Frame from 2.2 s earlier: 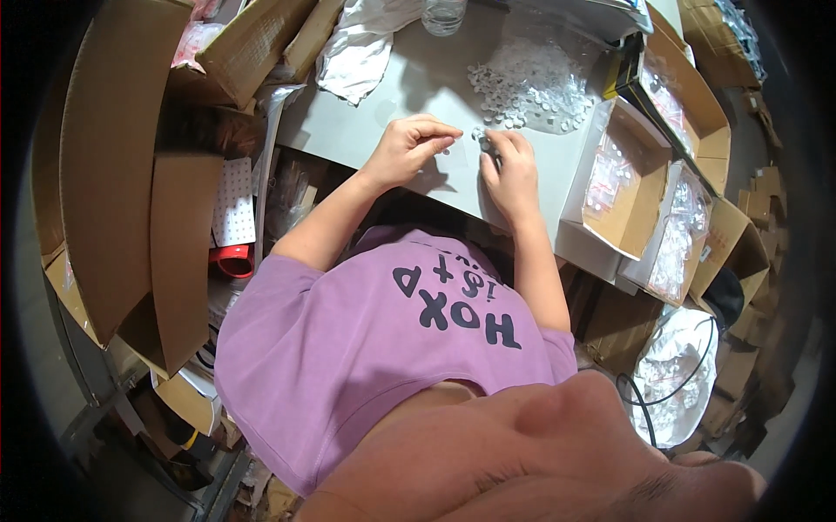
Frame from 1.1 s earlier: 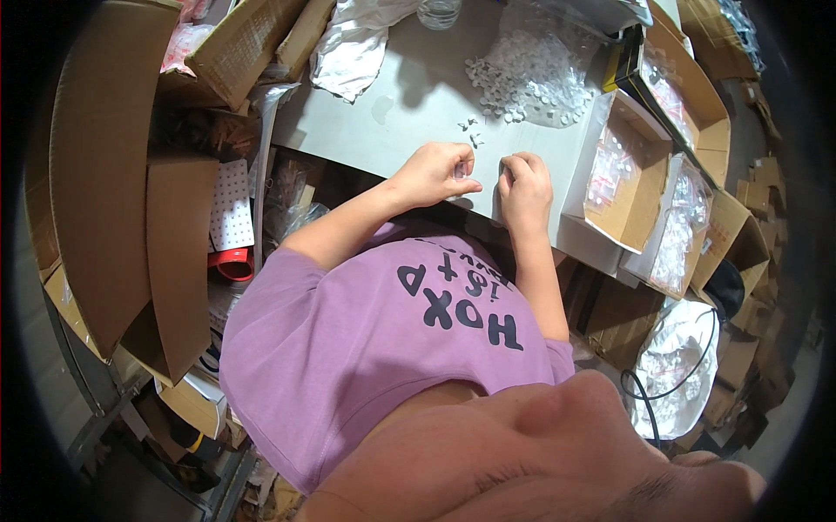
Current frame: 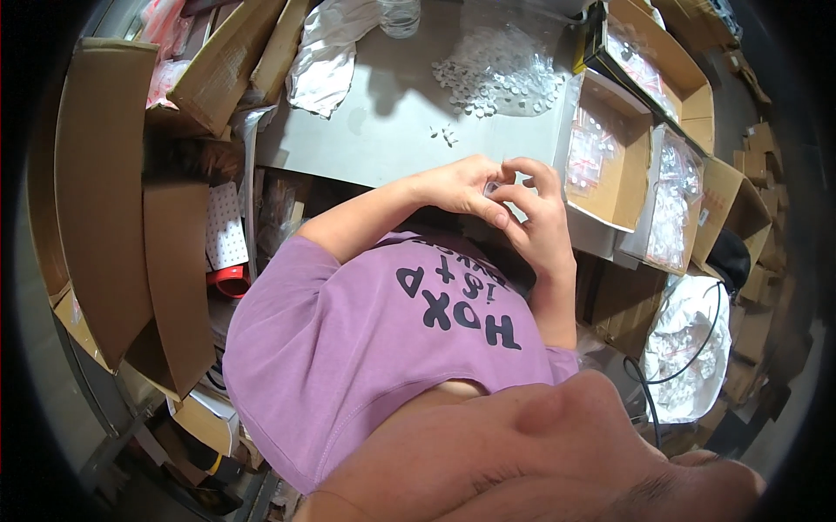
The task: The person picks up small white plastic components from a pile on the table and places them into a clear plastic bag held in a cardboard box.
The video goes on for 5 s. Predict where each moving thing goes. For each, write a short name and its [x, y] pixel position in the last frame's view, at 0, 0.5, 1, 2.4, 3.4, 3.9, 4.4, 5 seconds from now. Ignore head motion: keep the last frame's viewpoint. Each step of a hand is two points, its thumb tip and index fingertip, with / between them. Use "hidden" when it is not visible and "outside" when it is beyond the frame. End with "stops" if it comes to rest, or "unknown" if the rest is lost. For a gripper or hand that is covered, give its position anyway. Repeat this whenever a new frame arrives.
small clear zip bag: [494, 189] [528, 201] [636, 225] hidden hidden hidden hidden hidden
small clear zip bag: hidden hidden hidden [399, 126] [473, 136] [458, 150] [465, 146] [474, 163]
bunch of small white plastic components: [444, 134] [444, 134] [444, 134] [445, 133] hidden hidden hidden [516, 171]
left hand: [502, 227]/[505, 205] [524, 203]/[525, 197] [582, 193]/[585, 184] [393, 124]/[399, 114] [462, 141]/[456, 143] [461, 142]/[453, 141] [465, 146]/[463, 145] [482, 169]/[470, 164]
right hand: [499, 207]/[501, 195] [531, 209]/[541, 201] [640, 239]/[643, 235] [448, 146]/[448, 119] [504, 164]/[498, 150] [503, 171]/[498, 158] stops

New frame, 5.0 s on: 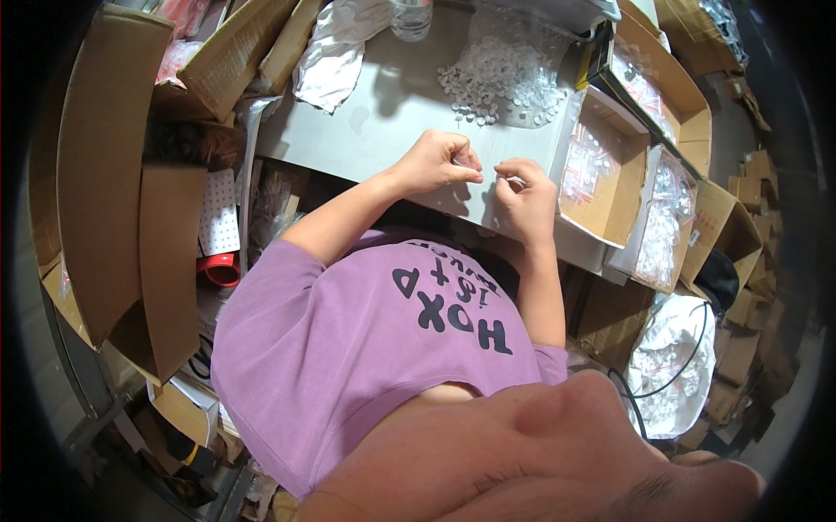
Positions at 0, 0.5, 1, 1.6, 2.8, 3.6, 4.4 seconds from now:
small clear zip bag: [470, 170] [490, 175] [487, 171] [518, 201] hidden hidden hidden
small clear zip bag: hidden hidden hidden hidden [606, 165] [434, 162] [451, 179]
bunch of small white plastic components: [511, 180] [501, 177] [486, 171] hidden hidden hidden hidden
bunch of small white plastic components: hidden hidden hidden hidden hidden [489, 109] [494, 161]
left hand: [477, 176]/[466, 171] [498, 189]/[504, 176] [496, 193]/[495, 182] [518, 210]/[522, 184] [609, 156]/[613, 149] [442, 152]/[443, 155] [460, 180]/[454, 181]
right hand: [500, 180]/[499, 170] [490, 177]/[491, 165] [503, 182]/[503, 162] [516, 207]/[522, 202] [608, 241]/[614, 239] [493, 131]/[487, 104] [492, 170]/[497, 147]

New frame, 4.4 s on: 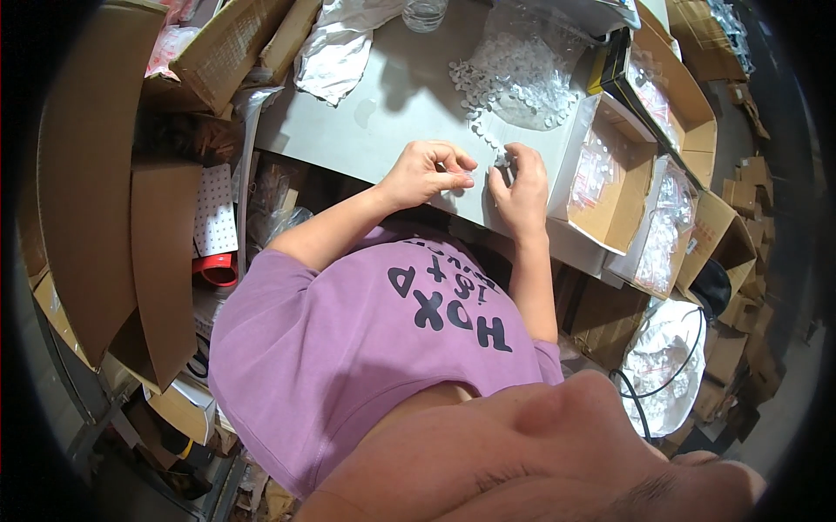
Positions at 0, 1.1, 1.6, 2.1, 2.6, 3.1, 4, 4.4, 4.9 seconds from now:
small clear zip bag: [458, 179] [484, 168] [491, 186] [514, 195] [552, 213] [661, 279] hidden hidden hidden
small clear zip bag: hidden hidden hidden hidden hidden hidden [565, 140] [452, 145] [465, 141]
bunch of small white plastic components: [502, 161] [518, 177] [491, 186] [514, 195] hidden hidden hidden hidden hidden
left hand: [467, 180]/[461, 181] [497, 190]/[478, 173] [500, 215]/[512, 196] [524, 218]/[530, 197] [550, 207]/[557, 204] [577, 172]/[577, 170] [562, 142]/[570, 135] [457, 135]/[448, 132] [452, 138]/[445, 138]
right hand: [499, 170]/[506, 146] [514, 176]/[517, 168] [501, 201]/[500, 185] [521, 213]/[528, 207] [556, 219]/[561, 215] [660, 274]/[664, 276] [504, 211]/[511, 201] [483, 145]/[493, 130] [485, 146]/[487, 143]

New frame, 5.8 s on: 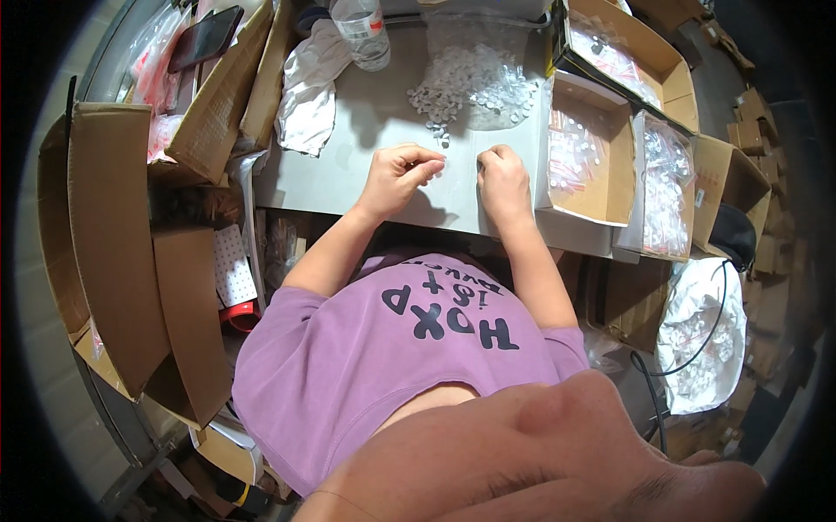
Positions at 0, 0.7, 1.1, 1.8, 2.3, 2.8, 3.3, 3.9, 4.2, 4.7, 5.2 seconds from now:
small clear zip bag: [438, 168] [475, 173] [482, 174] [483, 169] [504, 186] [534, 207] [675, 234] hidden hidden hidden hidden
small clear zip bag: hidden hidden hidden hidden hidden hidden hidden hidden [566, 115] [403, 169] [418, 176]
bunch of small white plastic components: hidden [488, 167] [480, 175] [480, 170] [504, 190] hidden hidden hidden hidden hidden hidden
bunch of small white plastic components: hidden hidden hidden hidden hidden hidden hidden hidden hidden [447, 134] [459, 155]
left hand: [439, 165]/[441, 164] [483, 185]/[475, 179] [495, 188]/[488, 177] [491, 181]/[491, 162] [499, 184]/[501, 176] [534, 201]/[527, 197] [577, 179]/[580, 170] [598, 165]/[599, 160] [559, 117]/[567, 110] [402, 162]/[407, 156] [420, 169]/[425, 169]
right hand: [486, 167]/[481, 160] [489, 167]/[483, 157] [493, 175]/[487, 166] [491, 178]/[493, 166] [515, 191]/[513, 182] [537, 214]/[543, 214] [671, 231]/[672, 241] [659, 234]/[661, 238] [521, 211]/[526, 204] [456, 147]/[448, 121] [461, 166]/[457, 143]

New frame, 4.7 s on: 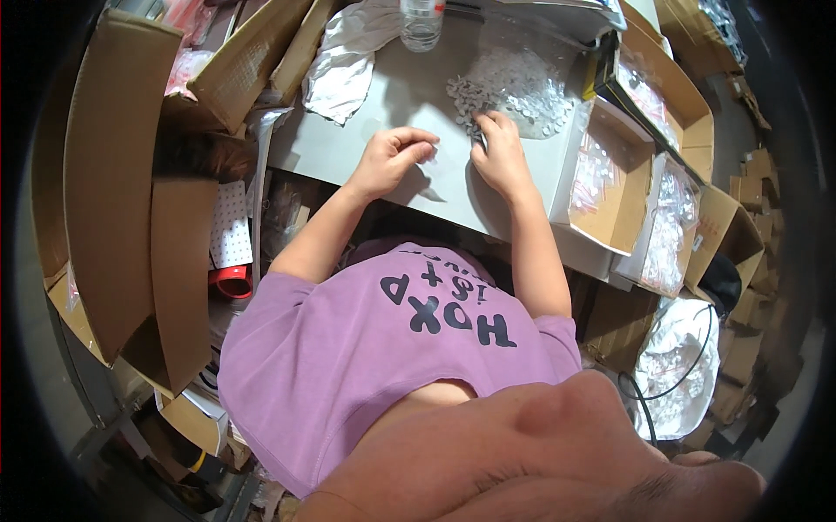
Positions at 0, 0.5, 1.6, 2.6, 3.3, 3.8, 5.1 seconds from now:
small clear zip bag: [428, 154] [443, 164] [482, 178] [492, 180] [523, 208] [673, 267] hidden
bunch of small white plastic components: [477, 129] [484, 152] [502, 179] [492, 180] [521, 211] hidden hidden
left hand: [430, 147]/[435, 142] [447, 159]/[450, 159] [483, 182]/[479, 174] [496, 198]/[508, 183] [525, 202]/[522, 198] [585, 193]/[589, 186] [616, 186]/[616, 181]
right hand: [482, 144]/[480, 117] [485, 164]/[485, 140] [499, 182]/[494, 169] [505, 198]/[503, 184] [530, 210]/[538, 205] [666, 266]/[670, 267] [580, 216]/[587, 214]

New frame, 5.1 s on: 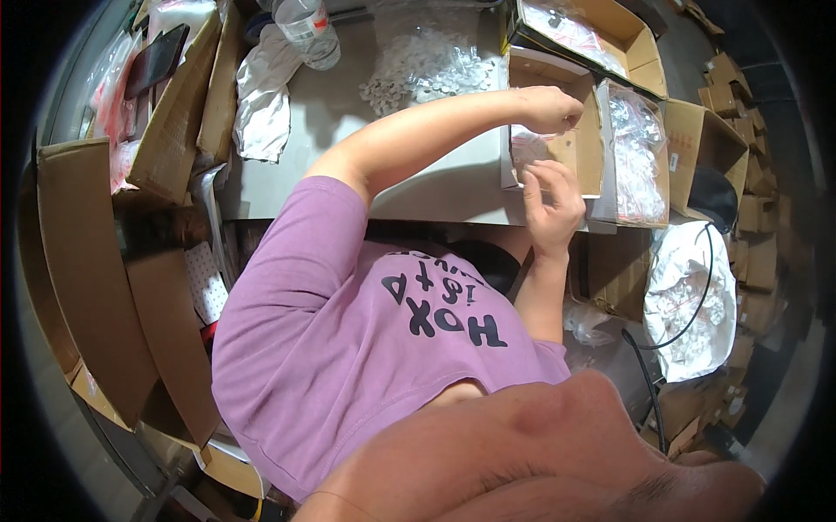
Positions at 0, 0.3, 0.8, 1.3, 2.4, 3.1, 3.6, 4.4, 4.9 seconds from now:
small clear zip bag: [572, 128] [559, 94] [354, 143] [368, 155] [417, 170] [430, 177] [474, 183] [652, 208] hidden
bunch of small white plastic components: hidden hidden [396, 119] [411, 146] [443, 159] [430, 177] [473, 190] hidden hidden
left hand: [565, 131]/[565, 127] [554, 100]/[553, 91] [351, 134]/[348, 150] [368, 154]/[370, 154] [437, 186]/[420, 177] [455, 206]/[451, 188] [474, 173]/[471, 174] [530, 143]/[534, 132] [545, 164]/[546, 161]
right hand: [529, 174]/[535, 170] [454, 181]/[455, 173] [413, 125]/[395, 110] [425, 157]/[413, 135] [436, 161]/[430, 150] [458, 184]/[442, 170] [478, 175]/[483, 172] [653, 204]/[655, 206] [626, 203]/[630, 201]

